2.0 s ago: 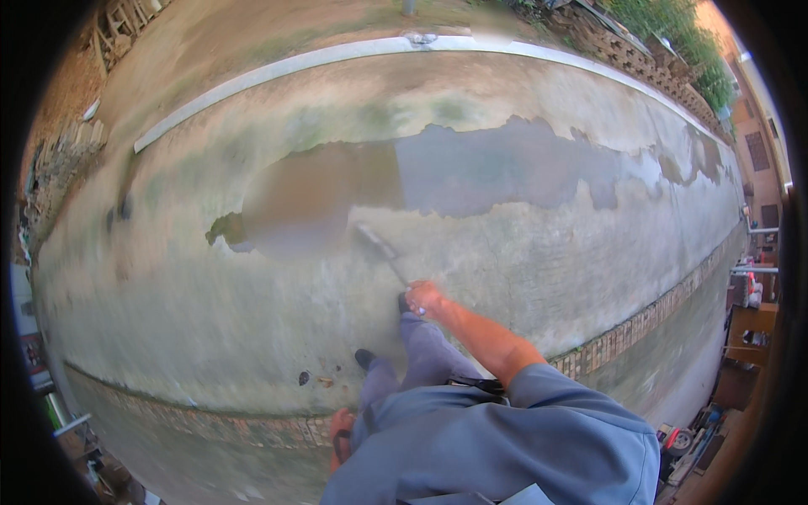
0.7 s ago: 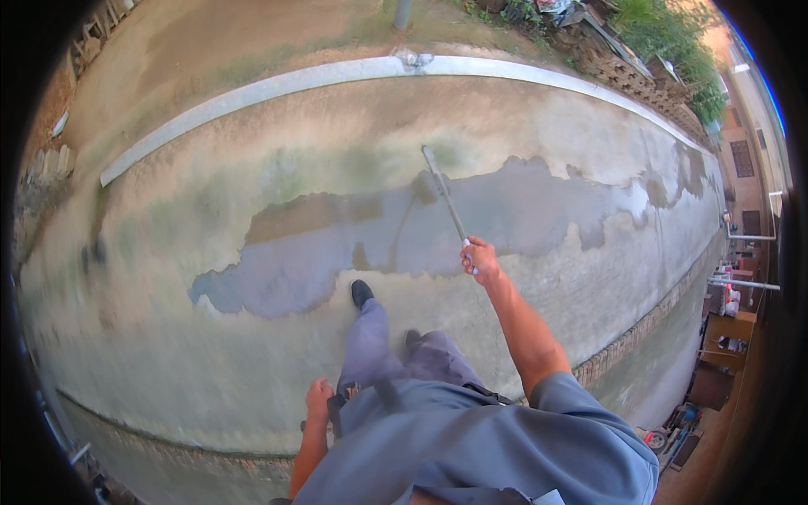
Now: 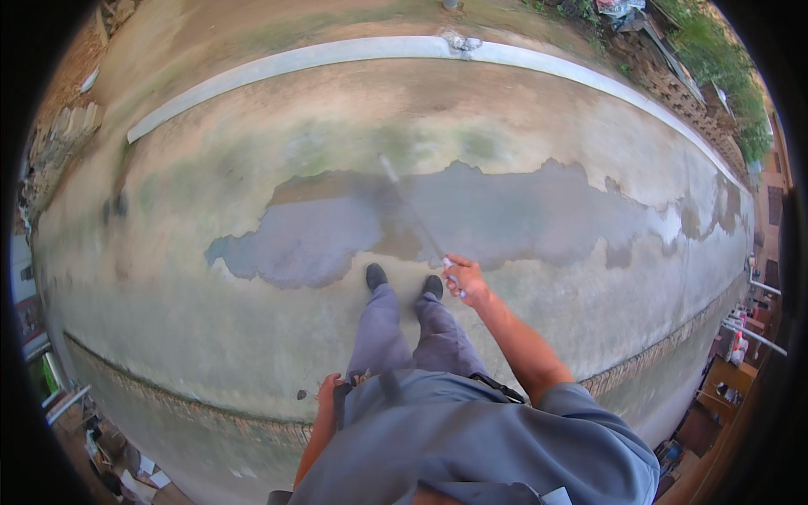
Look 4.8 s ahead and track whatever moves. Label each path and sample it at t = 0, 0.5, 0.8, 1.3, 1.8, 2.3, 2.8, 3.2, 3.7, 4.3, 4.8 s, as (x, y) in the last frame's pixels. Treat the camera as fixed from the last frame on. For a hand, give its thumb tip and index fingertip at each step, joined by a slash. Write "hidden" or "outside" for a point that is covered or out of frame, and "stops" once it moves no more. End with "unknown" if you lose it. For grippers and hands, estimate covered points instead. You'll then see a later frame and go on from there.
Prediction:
long-handled broom: (414, 217) (427, 188) (413, 167) (493, 105) (438, 88) (429, 92) (413, 93) (362, 107) (490, 69) (479, 48) (432, 39)
left hand: (338, 380)/(340, 375) (342, 385)/(340, 380) (344, 363)/(340, 358) (331, 330)/(329, 337) (353, 302)/(358, 304) (361, 322)/(365, 319) (366, 316)/(366, 312) (364, 326)/(367, 323) (346, 297)/(354, 297) (352, 218)/(345, 223) (339, 194)/(335, 195)
right hand: (448, 270)/(449, 257) (438, 231)/(439, 219) (444, 216)/(446, 202) (506, 136)/(506, 132) (449, 119)/(446, 116) (434, 126)/(433, 123) (415, 134)/(412, 127) (378, 140)/(380, 137) (487, 96)/(488, 91) (496, 82)/(497, 81) (444, 64)/(447, 66)

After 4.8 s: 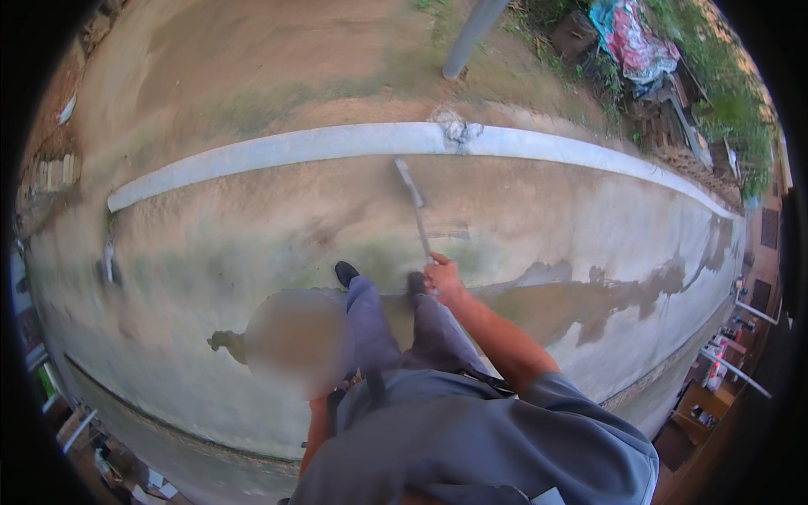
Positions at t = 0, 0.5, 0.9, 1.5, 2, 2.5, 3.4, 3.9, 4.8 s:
long-handled broom: (417, 212) (371, 216) (374, 208) (334, 212) (262, 228) (254, 207) (350, 250) (270, 228) (271, 200)
left hand: (330, 386)/(327, 379) (312, 385)/(312, 381) (314, 379)/(313, 374) (321, 386)/(322, 381) (326, 389)/(325, 385) (341, 360)/(341, 358) (476, 289)/(472, 289) (479, 261)/(479, 253) (493, 240)/(494, 232)
right hand: (427, 269)/(431, 253) (388, 271)/(394, 254) (389, 263)/(390, 247) (357, 261)/(358, 248) (304, 257)/(303, 250) (308, 203)/(307, 192) (360, 182)/(354, 189) (279, 171)/(278, 180) (256, 132)/(259, 145)

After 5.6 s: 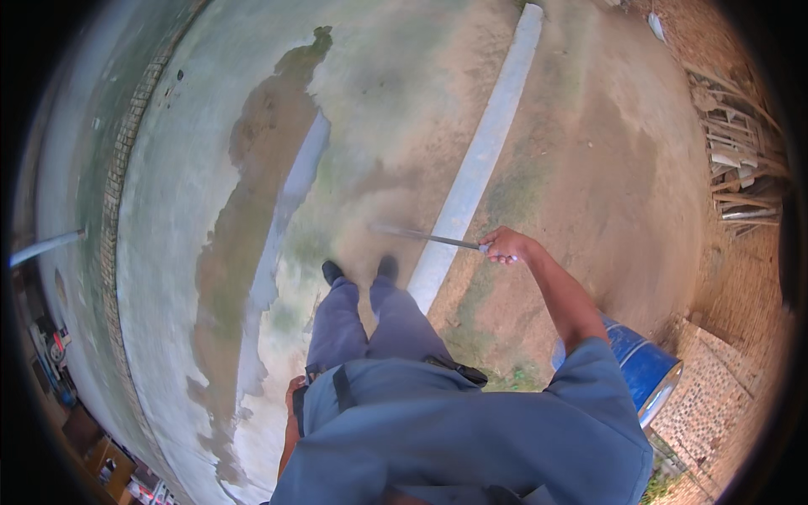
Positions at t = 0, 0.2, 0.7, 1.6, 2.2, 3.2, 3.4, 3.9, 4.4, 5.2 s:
long-handled broom: (427, 237) (439, 200) (420, 202) (438, 178) (383, 185) (329, 198) (361, 150) (367, 176) (440, 112) (450, 135)
left hand: (298, 378)/(307, 376) (294, 369)/(301, 371) (299, 350)/(300, 346) (333, 334)/(341, 338) (336, 343)/(343, 347) (320, 352)/(326, 350) (317, 345)/(324, 343) (326, 336)/(323, 328) (347, 324)/(355, 326) (343, 317)/(351, 315)
right hand: (494, 254)/(481, 243) (500, 226)/(489, 215) (490, 229)/(479, 217) (503, 202)/(491, 194) (458, 213)/(445, 203) (392, 205)/(388, 199) (418, 173)/(415, 167) (439, 189)/(431, 184) (493, 136)/(483, 130) (516, 146)/(500, 142)

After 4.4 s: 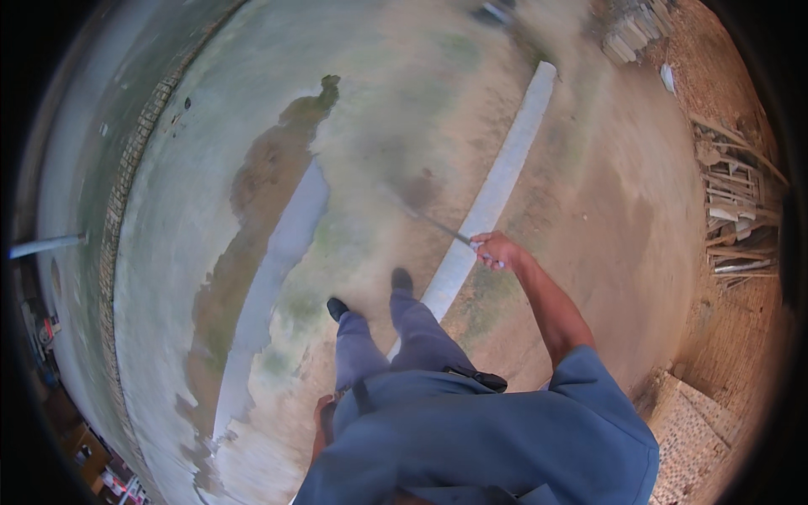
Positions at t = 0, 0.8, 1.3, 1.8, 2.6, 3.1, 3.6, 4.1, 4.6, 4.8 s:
long-handled broom: (429, 220) (436, 245) (440, 214) (455, 218) (411, 180) (416, 171) (397, 139) (385, 160) (369, 142) (357, 144)
left hand: (330, 397)/(337, 397) (328, 391)/(335, 389) (321, 386)/(328, 384) (302, 349)/(308, 347) (274, 325)/(282, 328) (273, 316)/(281, 318) (280, 322)/(285, 322) (299, 323)/(305, 323) (336, 324)/(343, 325) (337, 321)/(342, 323)
right hand: (477, 253)/(469, 241) (498, 262)/(484, 253) (497, 244)/(487, 233) (466, 273)/(467, 265) (406, 191)/(409, 193) (405, 192)/(406, 194) (407, 189)/(408, 187) (444, 192)/(437, 184) (427, 163)/(419, 159) (420, 156)/(413, 153)

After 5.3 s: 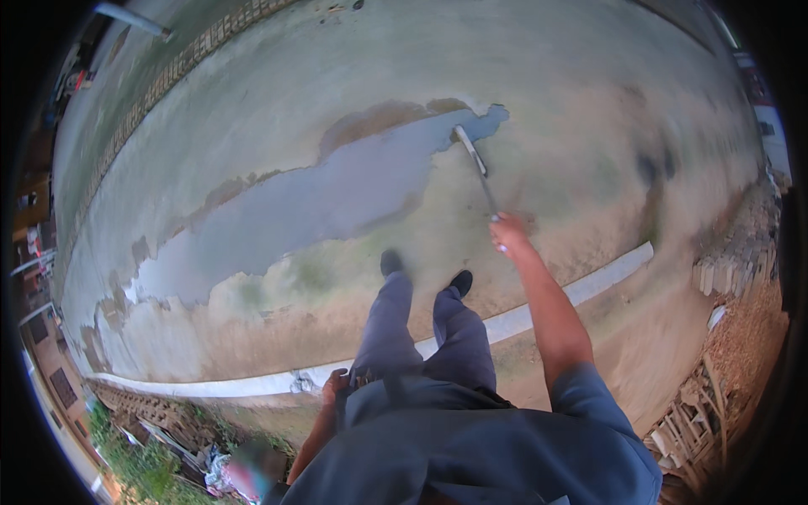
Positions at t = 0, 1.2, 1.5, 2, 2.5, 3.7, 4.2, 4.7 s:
long-handled broom: (481, 178) (437, 141) (334, 165) (497, 116) (322, 161) (322, 174) (493, 84) (409, 81)
left hand: (351, 376)/(350, 371) (371, 391)/(369, 385) (369, 385)/(370, 379) (378, 388)/(370, 386) (376, 397)/(377, 395) (354, 358)/(351, 355) (367, 334)/(362, 333) (372, 291)/(366, 292)
right hand: (489, 232)/(486, 223) (434, 198)/(431, 188) (385, 224)/(385, 209) (495, 163)/(496, 157) (346, 226)/(345, 212) (373, 221)/(373, 207) (510, 122)/(509, 118) (454, 107)/(454, 107)

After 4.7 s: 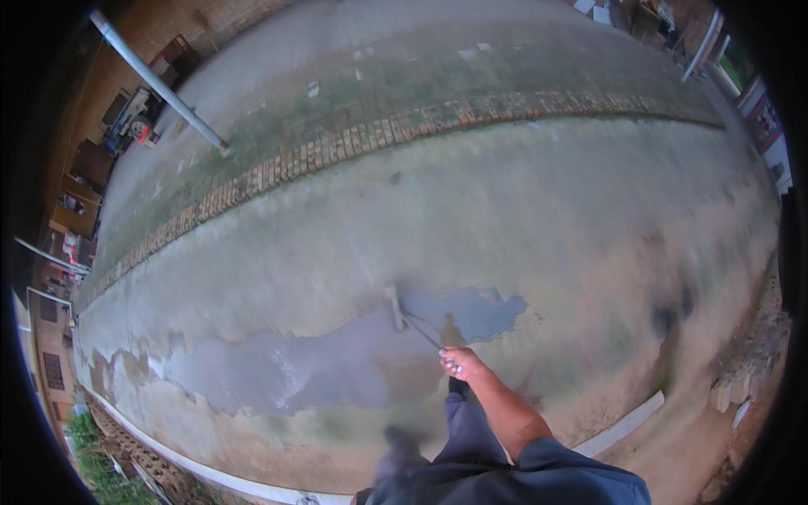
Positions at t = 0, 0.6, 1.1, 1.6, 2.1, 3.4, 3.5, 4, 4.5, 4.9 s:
long-handled broom: (413, 324) (443, 268) (339, 242) (368, 188) (312, 190) (374, 145) (371, 142) (341, 151) (334, 128) (330, 130)
left hand: (372, 475)/(367, 473) (346, 444)/(346, 442) (295, 359)/(299, 362) (282, 324)/(286, 331) (270, 314)/(276, 319) (284, 311)/(281, 310) (285, 305)/(282, 305) (279, 291)/(279, 291) (271, 259)/(271, 257) (273, 256)/(274, 256)
right hand: (448, 351)/(448, 350) (470, 311)/(469, 304) (369, 269)/(372, 266) (376, 219)/(387, 215) (330, 203)/(331, 203) (389, 165)/(390, 165) (385, 162)/(387, 162) (355, 163)/(357, 164) (347, 141)/(349, 141) (347, 142)/(349, 143)

